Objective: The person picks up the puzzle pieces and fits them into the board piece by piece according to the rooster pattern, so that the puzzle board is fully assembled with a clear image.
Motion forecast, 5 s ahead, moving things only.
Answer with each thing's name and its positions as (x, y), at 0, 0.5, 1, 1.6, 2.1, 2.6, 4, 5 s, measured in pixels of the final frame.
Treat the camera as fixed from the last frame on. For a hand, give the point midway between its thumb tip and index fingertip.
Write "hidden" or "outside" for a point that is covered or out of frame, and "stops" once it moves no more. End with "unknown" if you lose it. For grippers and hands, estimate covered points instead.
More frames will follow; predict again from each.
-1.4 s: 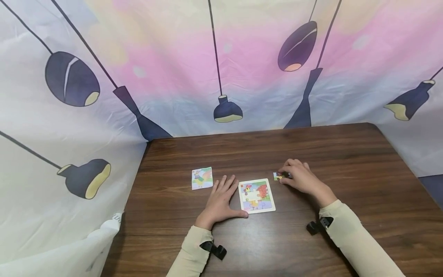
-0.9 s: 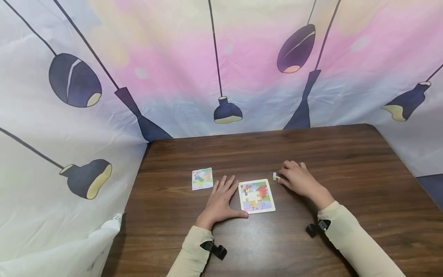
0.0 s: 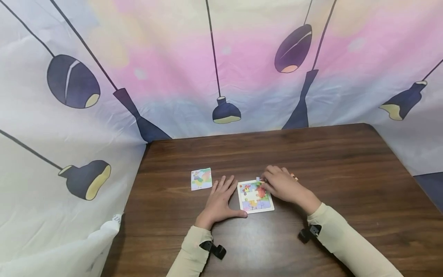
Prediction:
lavender and green edge puzzle piece: (260, 180) (246, 197) stops
multicolored center puzzle piece with tabs: (294, 178) (294, 178) (294, 178) (294, 178) (294, 178) (293, 178) (294, 179) (256, 193)
right hand: (257, 183) (241, 198) (241, 198) (247, 193) (285, 178) (286, 180) (288, 179) (249, 196)

